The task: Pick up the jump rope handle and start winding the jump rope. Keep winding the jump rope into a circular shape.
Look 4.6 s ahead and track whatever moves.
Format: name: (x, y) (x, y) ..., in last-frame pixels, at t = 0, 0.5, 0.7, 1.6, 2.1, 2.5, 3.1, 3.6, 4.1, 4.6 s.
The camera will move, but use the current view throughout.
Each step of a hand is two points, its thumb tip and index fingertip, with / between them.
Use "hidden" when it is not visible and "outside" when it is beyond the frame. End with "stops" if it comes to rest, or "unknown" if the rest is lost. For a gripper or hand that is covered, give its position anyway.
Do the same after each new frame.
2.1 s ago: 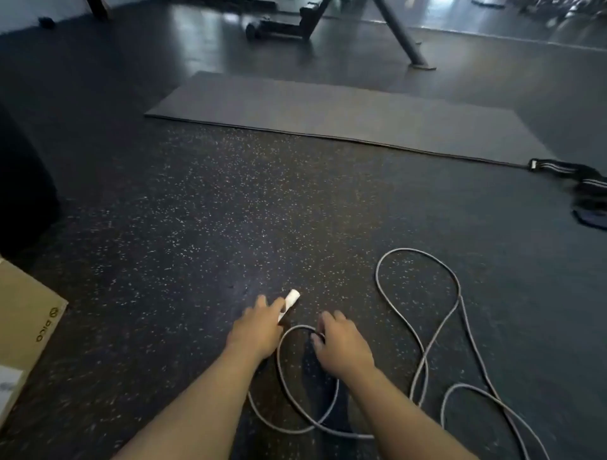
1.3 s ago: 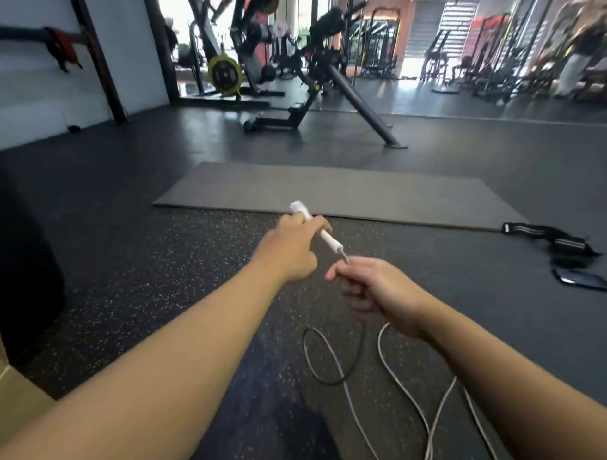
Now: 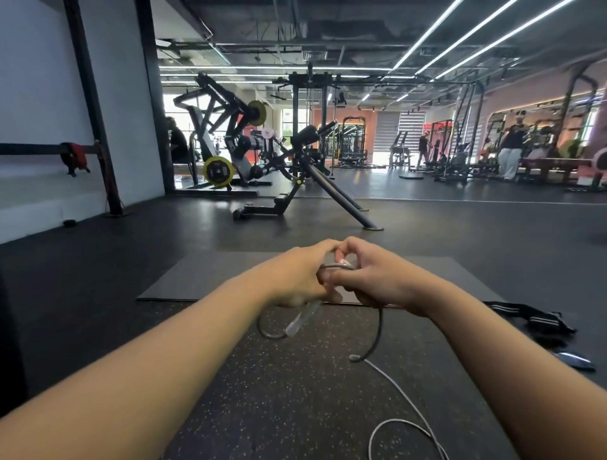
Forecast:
gray jump rope with white handle: (327, 308) (310, 287) (312, 283) (321, 258) (324, 212) (286, 172) (320, 231) (323, 256) (301, 284) (309, 199)
left hand: (340, 292)/(346, 256) (325, 237)/(329, 259) (319, 226)/(322, 255) (316, 241)/(310, 197) (306, 162)/(308, 179) (245, 168)/(260, 180) (308, 195)/(310, 130) (350, 226)/(345, 226) (336, 265)/(333, 255) (273, 171)/(283, 183)
right hand: (324, 273)/(337, 261) (340, 225)/(342, 244) (327, 214)/(330, 234) (329, 206)/(340, 237) (341, 225)/(343, 240) (317, 206)/(300, 226) (334, 213)/(355, 232) (336, 210)/(336, 177) (362, 192)/(369, 215) (344, 190)/(316, 227)

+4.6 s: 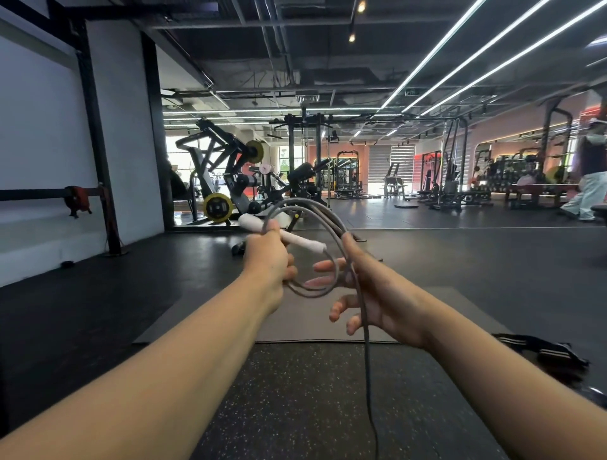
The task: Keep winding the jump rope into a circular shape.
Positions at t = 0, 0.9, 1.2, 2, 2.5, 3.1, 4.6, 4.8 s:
gray jump rope with white handle: (305, 248) (327, 290) (306, 279) (278, 233) (302, 238) (332, 277) (315, 237) (325, 252)
left hand: (271, 222)/(281, 232) (342, 261)/(341, 261) (317, 224)/(309, 249) (238, 252)/(268, 254) (283, 240)/(216, 217) (331, 247)/(320, 238) (329, 247)/(320, 257) (315, 234)/(285, 178)
right hand: (338, 242)/(314, 275) (317, 233)/(341, 254) (345, 248)/(366, 279) (320, 225)/(346, 223) (317, 209)/(325, 234) (320, 249)/(339, 255) (340, 221)/(340, 237) (331, 227)/(337, 242)

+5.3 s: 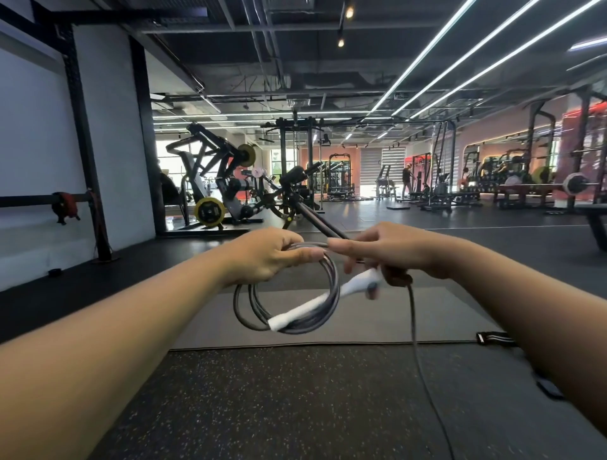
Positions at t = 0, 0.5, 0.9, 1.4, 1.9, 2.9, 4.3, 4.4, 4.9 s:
gray jump rope with white handle: (294, 289) (285, 226) (295, 241) (312, 272) (256, 199) (318, 275) (286, 210) (284, 203) (314, 239)
left hand: (327, 252)/(306, 263) (242, 224)/(269, 238) (283, 248)/(236, 225) (323, 237)/(312, 243) (225, 201)/(245, 225) (297, 223)/(347, 160) (279, 222)/(309, 226) (274, 213)/(304, 215) (301, 223)/(294, 143)
right hand: (326, 241)/(348, 271) (299, 232)/(290, 252) (317, 221)/(327, 247) (317, 226)/(330, 235) (329, 217)/(324, 248) (313, 235)/(325, 247) (296, 213)/(301, 217) (299, 206)/(298, 218) (321, 221)/(336, 238)

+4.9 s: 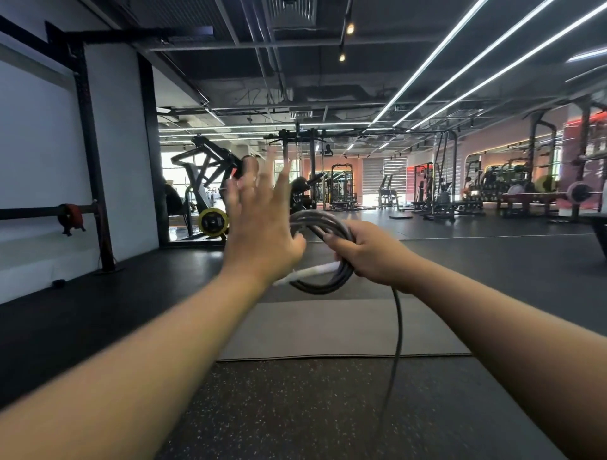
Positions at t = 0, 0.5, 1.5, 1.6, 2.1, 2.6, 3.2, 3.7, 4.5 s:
gray jump rope with white handle: (318, 253) (296, 291) (282, 225) (283, 224) (319, 312) (318, 310) (303, 216) (307, 260) (297, 298)
left hand: (305, 238)/(298, 160) (321, 260)/(310, 266) (259, 241)/(272, 241) (271, 241)/(289, 248) (335, 304)/(336, 242) (324, 284)/(303, 289) (284, 218)/(298, 237) (285, 227)/(236, 161) (327, 244)/(302, 270)
right hand: (325, 236)/(340, 252) (325, 245)/(341, 257) (301, 233)/(296, 234) (305, 230)/(303, 233) (322, 285)/(320, 272) (347, 244)/(367, 288) (305, 233)/(326, 221) (313, 245)/(320, 252) (340, 247)/(333, 248)

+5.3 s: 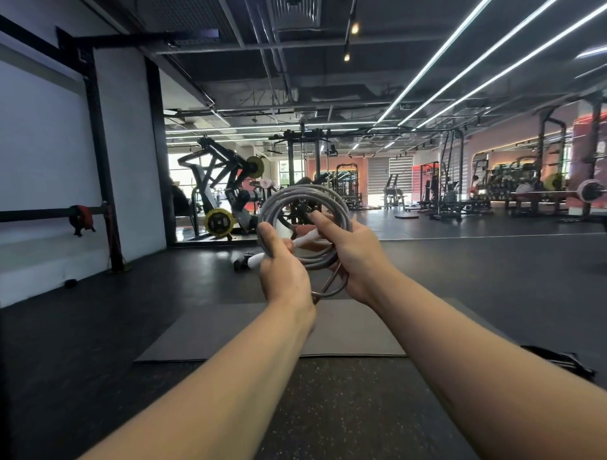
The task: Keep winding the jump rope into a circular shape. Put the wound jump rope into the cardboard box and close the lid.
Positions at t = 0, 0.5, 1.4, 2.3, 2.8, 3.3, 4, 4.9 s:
gray jump rope with white handle: (303, 228) (319, 271) (298, 290) (273, 218) (289, 237) (307, 300) (291, 235) outside
left hand: (262, 222)/(299, 248) (335, 271)/(302, 189) (307, 254)/(298, 262) (265, 242)/(277, 250) (298, 252)/(252, 250) (316, 267)/(328, 234) (286, 239)/(275, 237) outside
right hand: (313, 215)/(310, 222) (315, 234)/(318, 245) (310, 243)/(317, 242) (301, 196)/(317, 201) (301, 210)/(307, 227) (297, 259)/(306, 272) (305, 225)/(306, 222) outside

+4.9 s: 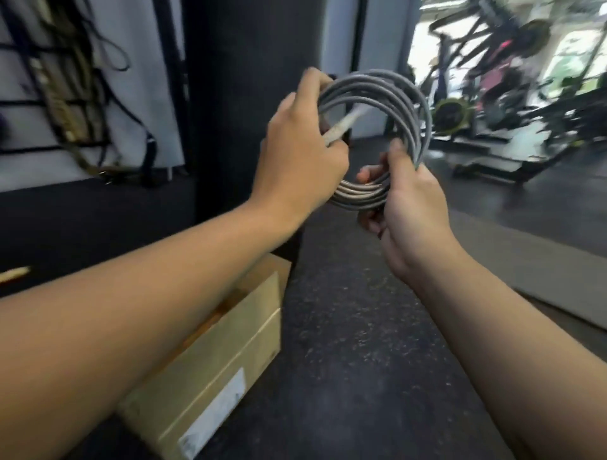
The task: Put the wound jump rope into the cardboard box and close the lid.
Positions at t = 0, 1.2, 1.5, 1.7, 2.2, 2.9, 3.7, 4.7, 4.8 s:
gray jump rope with white handle: (370, 138) (154, 295) (176, 321) (175, 324) (135, 249) stops
cardboard box: (213, 365) (213, 365) (213, 365) (213, 365) (213, 365) (205, 363) (204, 370) (212, 381) (210, 373)
left hand: (323, 145)/(324, 111) (169, 336)/(161, 326) (178, 352)/(171, 346) (179, 356)/(169, 345) (159, 296)/(157, 290) (123, 301)/(123, 272) (116, 310)/(135, 282) (150, 330)/(159, 265) (149, 325)/(157, 261)
right hand: (384, 147)/(367, 164) (206, 330)/(221, 332) (219, 354)/(230, 354) (217, 355)/(231, 341) (204, 281)/(207, 280) (217, 262)/(228, 253) (141, 322)/(188, 309) (179, 328)/(193, 313) (196, 298)/(207, 287)

